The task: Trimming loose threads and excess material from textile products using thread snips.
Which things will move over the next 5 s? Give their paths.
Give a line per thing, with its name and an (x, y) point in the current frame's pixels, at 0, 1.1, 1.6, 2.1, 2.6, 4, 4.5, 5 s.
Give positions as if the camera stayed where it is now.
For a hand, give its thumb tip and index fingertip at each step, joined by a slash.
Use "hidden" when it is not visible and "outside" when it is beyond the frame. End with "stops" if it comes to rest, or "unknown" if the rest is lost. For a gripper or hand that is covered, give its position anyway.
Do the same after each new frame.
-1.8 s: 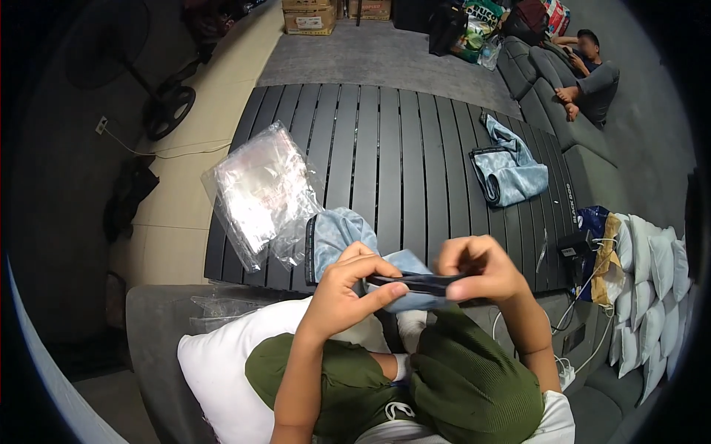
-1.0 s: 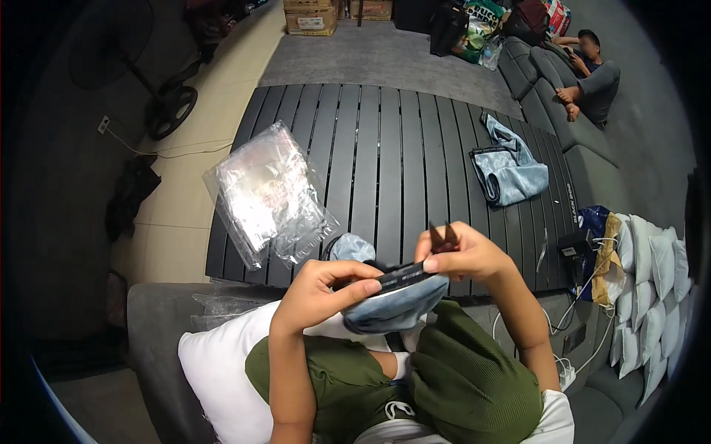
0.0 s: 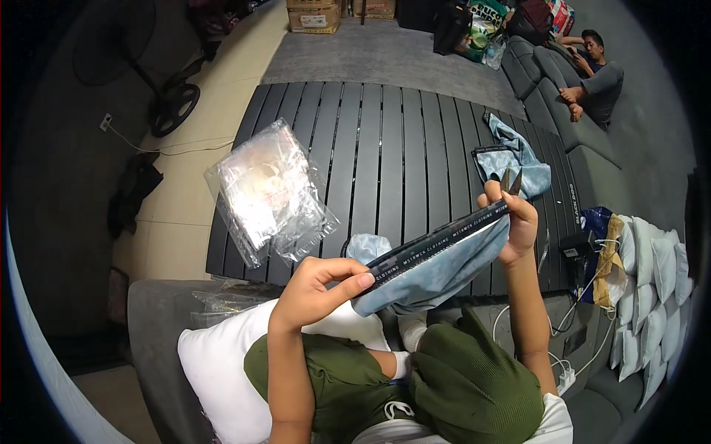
light blue arm sleeve with black cuffs: (425, 277) (425, 277) (423, 264) (424, 270) (400, 294) (398, 305) (420, 304) (391, 261)
red-handled thread snips: (510, 190) (506, 192) (507, 178) (484, 237) (453, 275) (457, 270) (481, 259) (492, 196)
left hand: (367, 280)/(371, 283) (368, 276)/(366, 285) (366, 264)/(367, 270) (393, 254)/(386, 259) (398, 252)/(396, 251) (385, 268)/(384, 276) (413, 295)/(407, 313) (319, 226)/(357, 222)
right hand: (506, 190)/(504, 204) (502, 191)/(501, 205) (498, 184)/(497, 196) (477, 198)/(469, 205) (450, 249)/(439, 262) (447, 264)/(434, 274) (468, 267)/(464, 261) (476, 189)/(456, 183)

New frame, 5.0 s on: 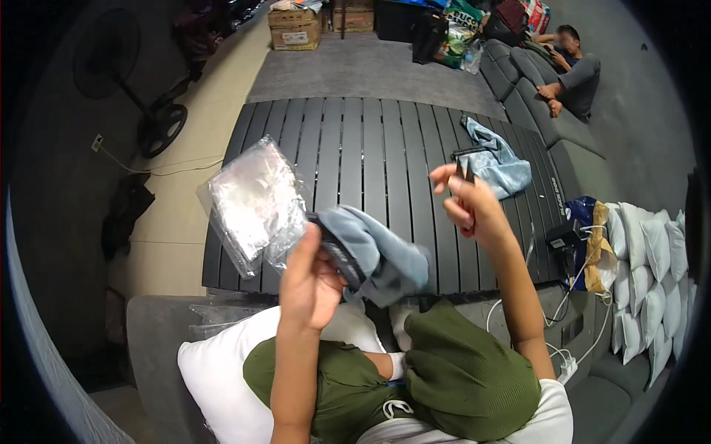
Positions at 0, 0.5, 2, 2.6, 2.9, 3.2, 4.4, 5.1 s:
light blue arm sleeve with black cuffs: (372, 255) (331, 267) (412, 211) (418, 209) (417, 210) (416, 209) stops
red-handled thread snips: (465, 191) hidden (402, 258) (405, 253) stops
left hand: (304, 228)/(339, 222) (243, 259)/(301, 221) (365, 245)/(359, 227) (385, 257)/(376, 227) (374, 257)/(373, 226) (374, 252)/(373, 226) (379, 251)/(367, 225) (382, 254)/(361, 223)
right hand: (449, 185)/(431, 182) (357, 274)/(358, 241) (396, 273)/(399, 255) (391, 263)/(409, 255) (391, 260)/(409, 257) (390, 259)/(408, 258) (392, 263)/(411, 260) (392, 264)/(414, 263)

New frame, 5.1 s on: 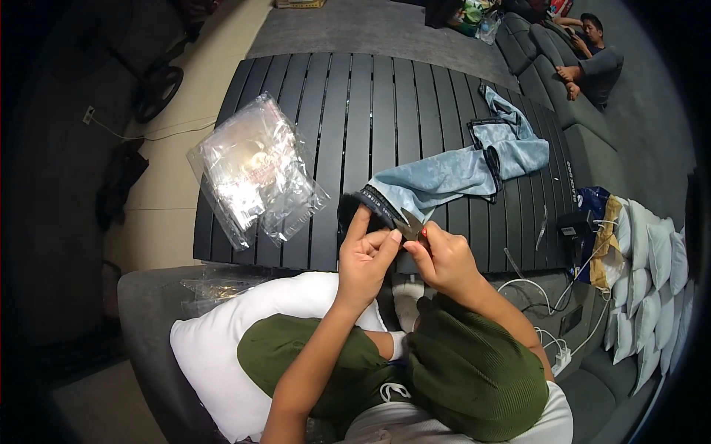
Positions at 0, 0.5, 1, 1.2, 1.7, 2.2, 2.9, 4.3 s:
left hand: (394, 233)/(370, 195) (394, 235)/(364, 193) (396, 238)/(365, 195) (394, 236)/(368, 197) (384, 223)/(386, 216) (391, 229)/(384, 209) unknown
right hand: (404, 244)/(428, 244) (404, 243)/(426, 240) (407, 243)/(426, 243) (408, 244)/(426, 245) (405, 245)/(425, 240) (404, 248)/(419, 230) (411, 243)/(431, 243) (417, 242)/(432, 245)

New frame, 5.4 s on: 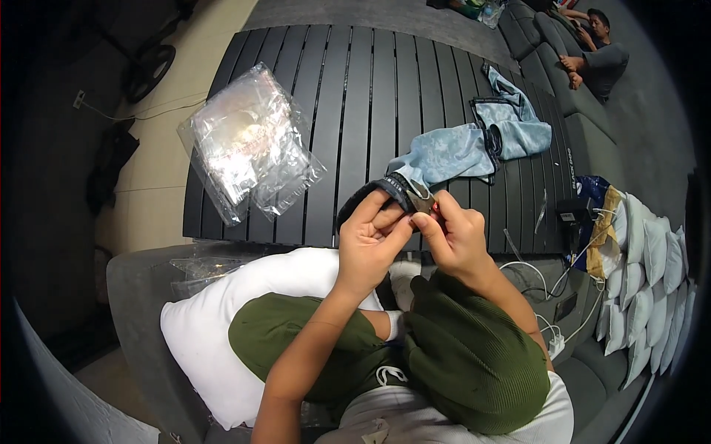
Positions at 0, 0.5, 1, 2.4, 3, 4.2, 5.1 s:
light blue arm sleeve with black cuffs: (438, 159) (438, 159) (435, 159) (440, 163) (444, 169) (442, 178) (435, 180)
left hand: (410, 219)/(401, 183) (410, 221)/(404, 187) (394, 202)/(396, 192) (407, 213)/(400, 183) (407, 216)/(399, 183) (408, 223)/(401, 189) (406, 222)/(399, 188)

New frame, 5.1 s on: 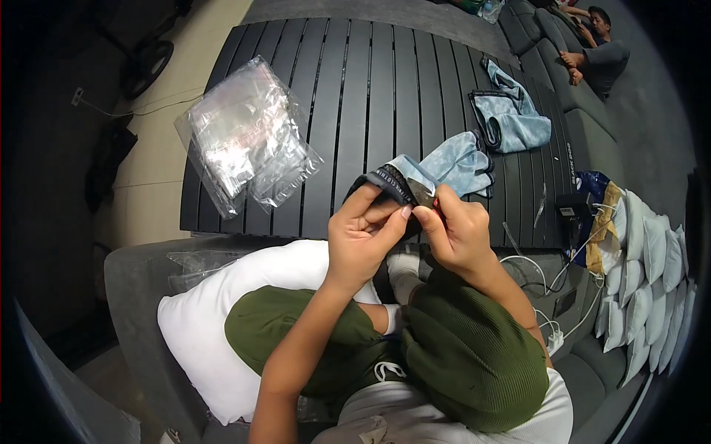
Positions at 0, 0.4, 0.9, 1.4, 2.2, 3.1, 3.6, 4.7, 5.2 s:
light blue arm sleeve with black cuffs: (433, 170) (436, 169) (406, 178) (408, 192) (393, 175) (383, 150) (379, 132) (389, 173) (387, 174)
red-handled thread snips: (428, 199) (427, 199) (499, 167) (518, 165) (541, 152) (506, 137) (469, 171) (508, 148) (506, 164)
left hand: (403, 212)/(397, 178) (405, 218)/(399, 184) (370, 186)/(357, 152) (332, 164)/(334, 153) (242, 134)/(273, 129) (261, 119)/(264, 117) (290, 169)/(279, 162) (268, 136)/(276, 135) (288, 161)/(286, 165)
right hand: (414, 212)/(440, 213) (417, 210)/(440, 214) (510, 152)/(490, 170) (508, 159)/(502, 158) (529, 150)/(524, 151) (496, 137)/(496, 143) (460, 173)/(472, 176) (501, 145)/(498, 144) (497, 161)/(495, 163)

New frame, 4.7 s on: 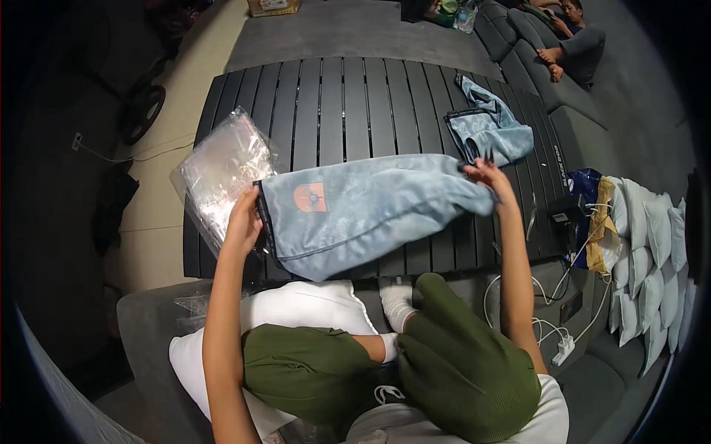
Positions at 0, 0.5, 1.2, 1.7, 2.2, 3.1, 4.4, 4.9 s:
light blue arm sleeve with black cuffs: (367, 211) (366, 212) (364, 225) (370, 220) (372, 219) (424, 211) (363, 163) (358, 160)
red-handled thread snips: (487, 164) (486, 182) (480, 196) (493, 191) (497, 191) (496, 204) (496, 204) hidden
left hand: (251, 190)/(257, 188) (272, 210)/(272, 213) (250, 203)/(256, 214) (257, 197)/(270, 208) (249, 192)/(266, 192) (387, 228)/(380, 242) (367, 157)/(353, 165) (211, 179)/(217, 176)
right hand: (479, 163)/(476, 162) (476, 181)/(475, 183) (467, 207)/(471, 211) (481, 192)/(487, 197) (486, 189)/(489, 197) (427, 253)/(413, 259) (352, 172)/(335, 162) (507, 159)/(487, 140)

